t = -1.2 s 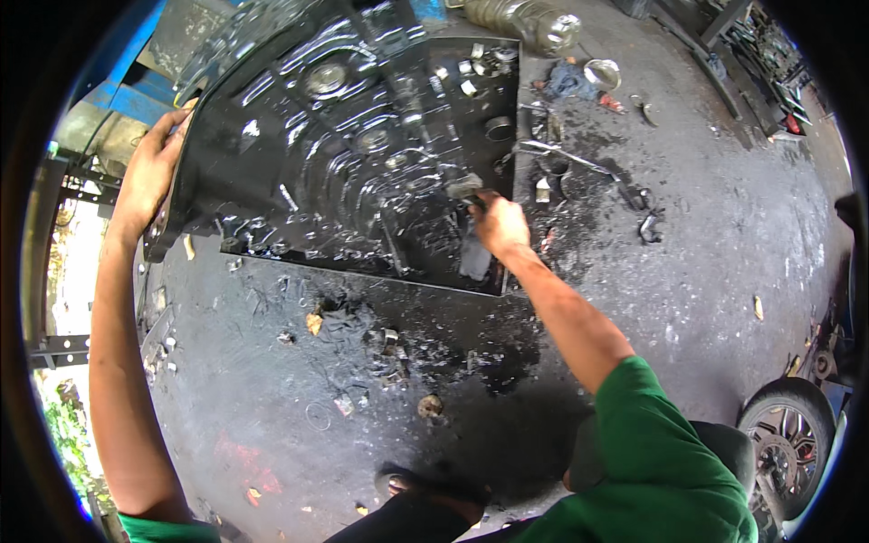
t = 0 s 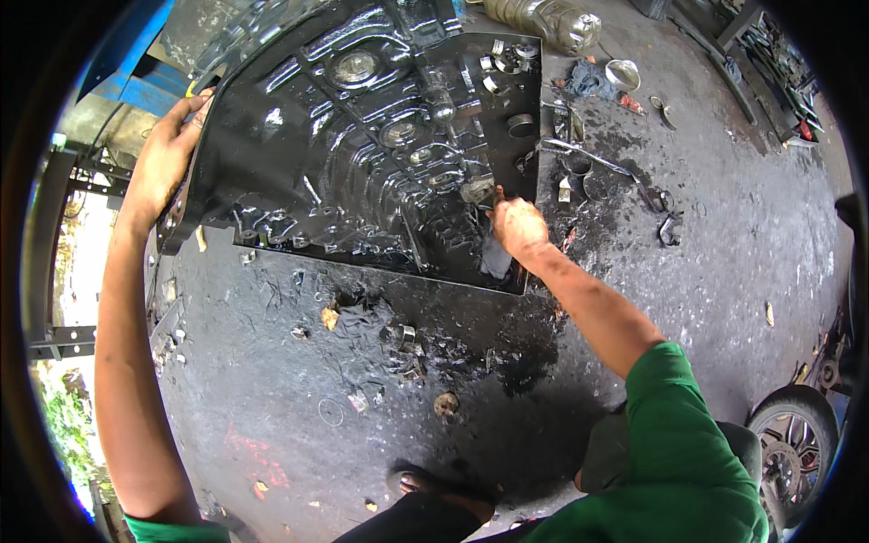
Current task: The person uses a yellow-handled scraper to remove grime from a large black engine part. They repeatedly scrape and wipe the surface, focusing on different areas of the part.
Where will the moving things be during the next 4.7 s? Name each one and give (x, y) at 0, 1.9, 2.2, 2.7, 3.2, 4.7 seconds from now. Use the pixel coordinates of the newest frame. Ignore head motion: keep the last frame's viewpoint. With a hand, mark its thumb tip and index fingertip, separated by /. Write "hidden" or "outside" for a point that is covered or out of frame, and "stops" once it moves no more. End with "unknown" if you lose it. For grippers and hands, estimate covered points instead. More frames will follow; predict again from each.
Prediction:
yellow-handled cleaning brush: (486, 200) (463, 196) (470, 197) (456, 198) (457, 199) (476, 175)
left hand: (209, 106)/(211, 106) (204, 112)/(202, 102) (202, 115)/(201, 108) (203, 113)/(202, 105) (204, 112)/(205, 104) (194, 115)/(197, 112)
right hand: (501, 214)/(505, 217) (465, 199)/(473, 211) (464, 194)/(470, 210) (456, 201)/(463, 220) (464, 201)/(473, 216) (478, 177)/(484, 187)

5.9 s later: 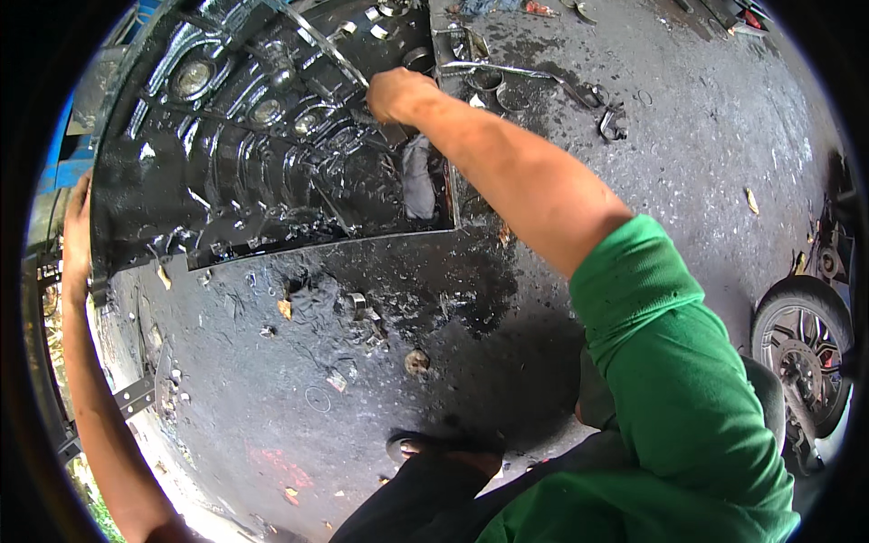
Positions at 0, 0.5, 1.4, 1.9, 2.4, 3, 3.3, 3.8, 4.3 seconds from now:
yellow-handled cleaning brush: (367, 90) (380, 120) (376, 137) (379, 108) (382, 108) (373, 201) (364, 141) (350, 146) (357, 145)
left hand: (96, 184)/(96, 167) (100, 172)/(105, 164) (100, 176)/(103, 167) (101, 167)/(104, 157) (104, 163)/(107, 155) (102, 163)/(108, 154) (105, 163)/(110, 155) (104, 170)/(105, 162) (104, 172)/(107, 161)
right hand: (388, 108)/(388, 101) (378, 115)/(388, 136) (381, 117)/(363, 137) (398, 107)/(399, 107) (387, 100)/(398, 94) (380, 205)/(393, 205) (372, 138)/(370, 152) (361, 138)/(353, 160) (361, 133)/(352, 154)

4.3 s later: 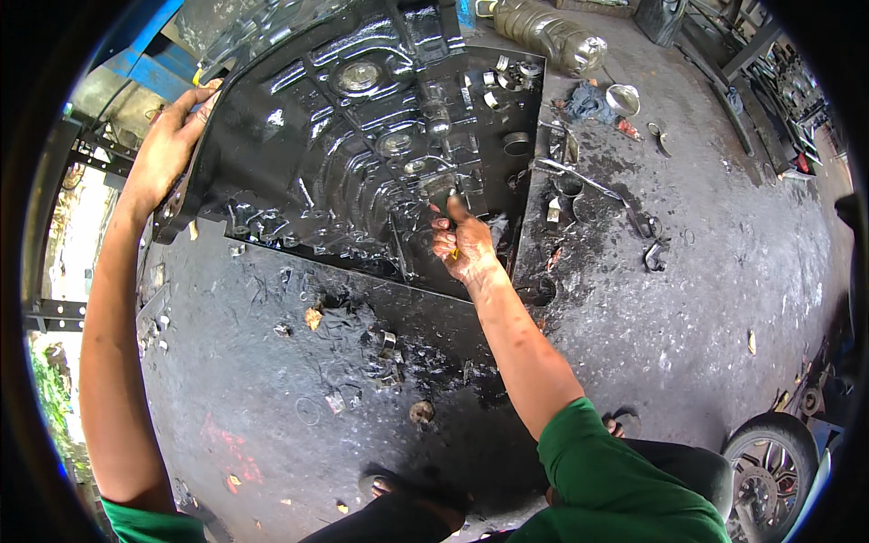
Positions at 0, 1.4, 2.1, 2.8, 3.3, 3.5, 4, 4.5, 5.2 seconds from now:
yellow-handled cleaning brush: (445, 202) (449, 201) (448, 201) (423, 196) (465, 198) (435, 184) (450, 188) (433, 188) (505, 193)
right hand: (452, 193)/(438, 208) (457, 196)/(442, 208) (452, 197)/(452, 209) (418, 199)/(426, 220) (465, 199)/(473, 205) (443, 190)/(455, 195) (449, 181)/(445, 195) (436, 185)/(438, 200) (497, 201)/(506, 202)

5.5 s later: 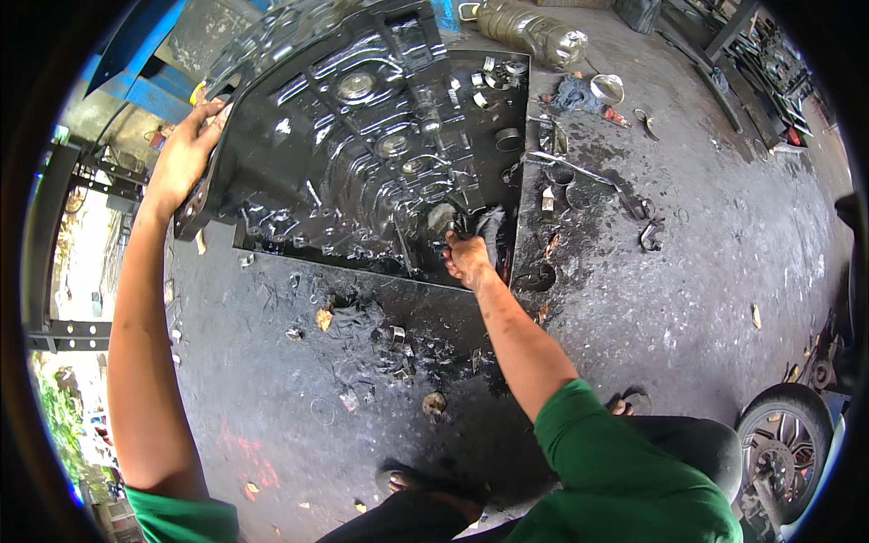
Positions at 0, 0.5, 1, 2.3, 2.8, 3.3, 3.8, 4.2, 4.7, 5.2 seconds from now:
yellow-handled cleaning brush: (445, 231) (457, 214) (441, 213) (415, 239) (409, 258) (521, 173) (530, 77) (543, 46) (513, 150) (453, 247)
large black engine block: (350, 138) (346, 137) (348, 137) (353, 146) (348, 163) (336, 165) (339, 119) (350, 96) (378, 84) (382, 92)
left hand: (224, 114)/(220, 104) (216, 119)/(213, 110) (216, 119)/(216, 115) (229, 111)/(221, 103) (245, 95)/(233, 108) (225, 95)/(209, 102) (203, 120)/(202, 120) (242, 82)/(232, 89) (294, 30)/(260, 43) (318, 22)/(281, 32)
right hand: (447, 232)/(446, 238) (452, 218)/(449, 223) (438, 210)/(441, 224) (415, 249)/(420, 252) (410, 259)/(430, 255) (510, 182)/(523, 189) (511, 81)/(504, 90) (518, 45)/(519, 54) (513, 159)/(524, 160) (455, 240)/(468, 241)

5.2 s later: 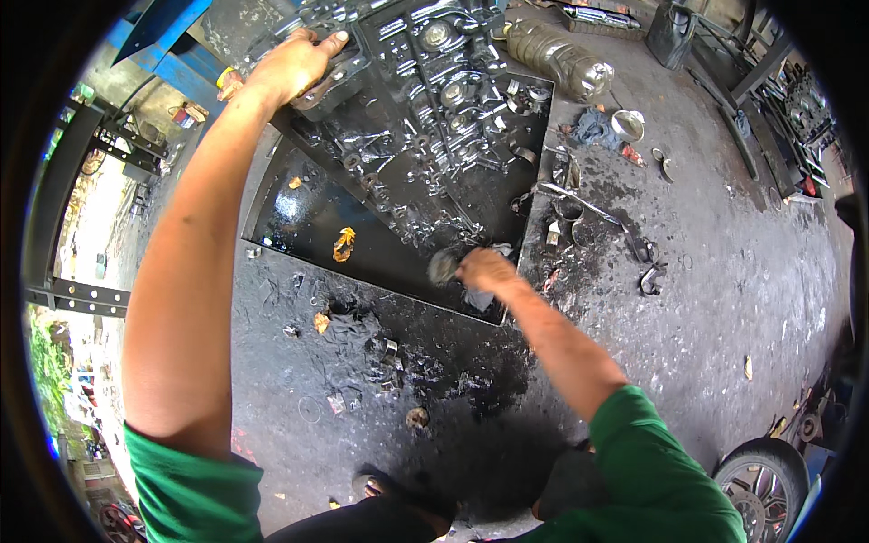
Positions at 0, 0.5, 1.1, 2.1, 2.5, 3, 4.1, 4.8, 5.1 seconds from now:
yellow-handled cleaning brush: (455, 269) (450, 242) (436, 242) (427, 231) (418, 247) (430, 242) (439, 221) (418, 228) (427, 221)
left hand: (343, 34)/(307, 37) (338, 39)/(305, 39) (347, 34)/(313, 47) (333, 41)/(307, 48) (341, 36)/(306, 46) (344, 35)/(308, 46) (335, 40)/(312, 43) (325, 41)/(301, 40) (324, 41)/(300, 40)
right hand: (457, 263)/(471, 265) (453, 248)/(464, 243) (432, 246)/(445, 246) (428, 236)/(441, 238) (423, 251)/(436, 255) (441, 239)/(454, 237) (439, 218)/(450, 212) (418, 231)/(425, 227) (435, 230)/(436, 226)

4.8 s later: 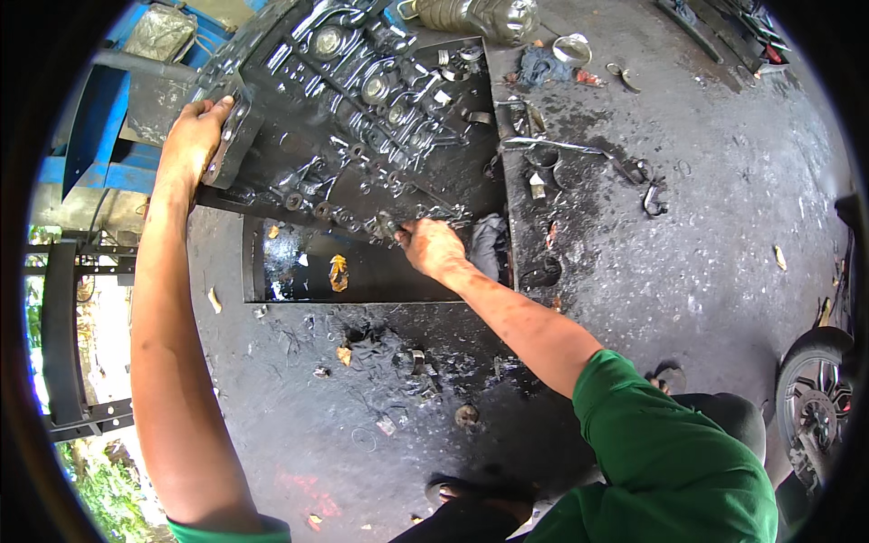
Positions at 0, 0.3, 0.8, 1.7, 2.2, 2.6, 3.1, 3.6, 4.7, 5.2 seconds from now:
yellow-handled cleaning brush: (398, 232) (404, 223) (417, 189) (422, 190) (421, 192) (421, 192) (436, 209) (448, 220) (419, 261) (412, 239)
right hand: (399, 236)/(405, 228) (415, 228)/(415, 223) (428, 201)/(431, 203) (426, 210)/(436, 210) (422, 208)/(431, 206) (425, 211)/(433, 213) (440, 215)/(452, 221) (456, 227)/(468, 233) (422, 265)/(429, 265) (412, 237)/(431, 235)

